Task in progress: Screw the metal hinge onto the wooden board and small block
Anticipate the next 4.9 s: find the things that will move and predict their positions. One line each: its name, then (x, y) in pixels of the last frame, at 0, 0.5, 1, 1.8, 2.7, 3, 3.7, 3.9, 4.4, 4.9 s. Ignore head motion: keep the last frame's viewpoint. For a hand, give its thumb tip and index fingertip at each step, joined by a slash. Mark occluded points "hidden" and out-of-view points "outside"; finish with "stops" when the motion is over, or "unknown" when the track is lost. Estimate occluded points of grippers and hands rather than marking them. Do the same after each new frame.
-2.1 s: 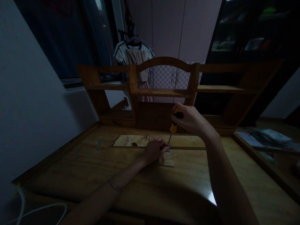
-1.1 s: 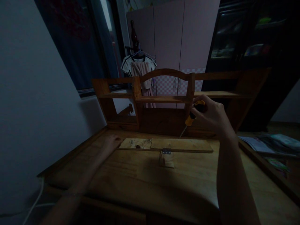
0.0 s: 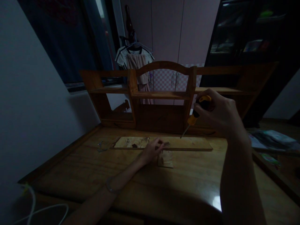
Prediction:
small metal hinge: (166, 144) (159, 138) (158, 139) (159, 141) (162, 142) (162, 143) (160, 143) (162, 143) (164, 145) (164, 146)
left hand: (164, 145)/(163, 144) (159, 140)/(159, 137) (159, 138)/(159, 140) (162, 142)/(161, 140) (165, 146)/(165, 140) (165, 145)/(164, 142) (163, 141)/(161, 145) (164, 142)/(163, 145) (165, 146)/(166, 145) (165, 147)/(166, 145)

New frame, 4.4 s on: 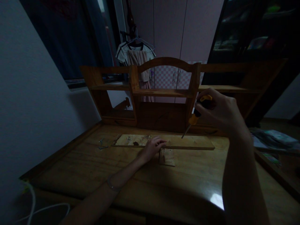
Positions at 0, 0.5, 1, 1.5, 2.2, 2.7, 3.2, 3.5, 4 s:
yellow and black screwdriver: (194, 117) (194, 118) (194, 117) (195, 118) (201, 117) (199, 118) (202, 119) (199, 119) (170, 101)
small metal hinge: (165, 143) (165, 145) (165, 147) (166, 148) (122, 148) (95, 148) stops
small wooden block: (167, 157) (167, 157) (167, 157) (167, 157) (167, 157) (167, 157) (169, 159) (169, 158) (147, 152)
left hand: (166, 144)/(166, 143) (166, 145)/(167, 143) (164, 146)/(167, 144) (167, 151)/(168, 150) (150, 141)/(152, 139) (101, 141)/(102, 137) (167, 169)/(166, 160) (166, 165)/(164, 160) (137, 164)/(143, 154)
right hand: (198, 105)/(199, 99) (197, 106)/(199, 99) (198, 105)/(199, 99) (199, 105)/(201, 99) (205, 103)/(208, 96) (202, 106)/(205, 96) (206, 105)/(208, 95) (203, 105)/(204, 98) (173, 113)/(187, 97)

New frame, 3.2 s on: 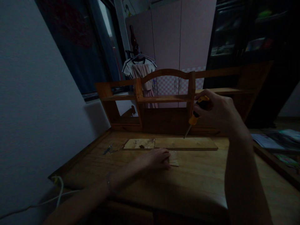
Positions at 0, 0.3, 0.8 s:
yellow and black screwdriver: (194, 119) (191, 119) (164, 106)
small wooden block: (172, 159) (172, 158) (152, 152)
left hand: (171, 168)/(170, 160) (170, 164)/(167, 160) (143, 163)/(148, 153)
right hand: (195, 107)/(196, 99) (192, 107)/(192, 101) (166, 114)/(175, 102)

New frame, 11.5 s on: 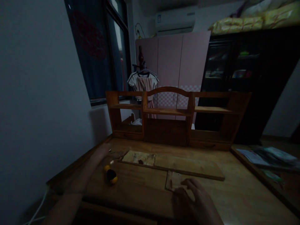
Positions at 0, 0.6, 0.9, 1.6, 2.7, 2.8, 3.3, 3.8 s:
small metal hinge: hidden (170, 145) (169, 148) (170, 149) stops
left hand: (114, 146)/(112, 147) (169, 145)/(169, 144) (170, 148)/(170, 147) (170, 150)/(171, 148) (171, 151)/(172, 151) stops
right hand: (184, 187)/(181, 185) (175, 147)/(171, 146) (173, 152)/(169, 150) (172, 153)/(170, 151) (175, 152)/(172, 151) stops

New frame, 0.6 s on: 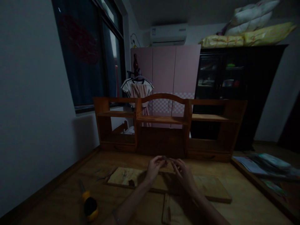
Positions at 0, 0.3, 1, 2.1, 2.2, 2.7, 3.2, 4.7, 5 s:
small metal hinge: (167, 160) (166, 163) (167, 165) (170, 168) (170, 168) (171, 168) (170, 166) stops
left hand: (166, 161)/(166, 158) (167, 164)/(166, 162) (167, 167)/(167, 163) (168, 168)/(169, 167) (169, 168)/(169, 167) (169, 168)/(169, 167) (168, 167)/(168, 167) (167, 167)/(167, 162) (166, 165)/(167, 163)
right hand: (173, 163)/(169, 161) (170, 169)/(166, 167) (170, 170)/(167, 167) (173, 169)/(169, 167) (173, 170)/(169, 168) (172, 172)/(169, 166) (172, 170)/(170, 165) (170, 170)/(168, 164) (173, 169)/(169, 163)

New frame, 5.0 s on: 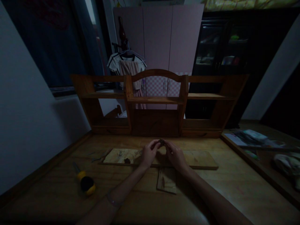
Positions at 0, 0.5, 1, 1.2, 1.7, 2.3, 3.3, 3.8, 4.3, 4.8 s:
small metal hinge: (162, 142) (165, 145) (164, 145) (164, 146) (162, 164) (162, 163) stops
left hand: (160, 144)/(161, 142) (163, 147)/(165, 147) (164, 147)/(163, 147) (163, 146)/(162, 148) (163, 155)/(163, 146) (158, 171)/(162, 150) (162, 167)/(162, 149) (161, 161)/(162, 147) (144, 149)/(152, 141) (93, 151)/(95, 149)
right hand: (167, 147)/(163, 142) (168, 149)/(162, 142) (166, 145)/(164, 142) (167, 144)/(165, 143) (167, 163)/(164, 163) (166, 162)/(163, 162) (167, 163)/(163, 162) stops

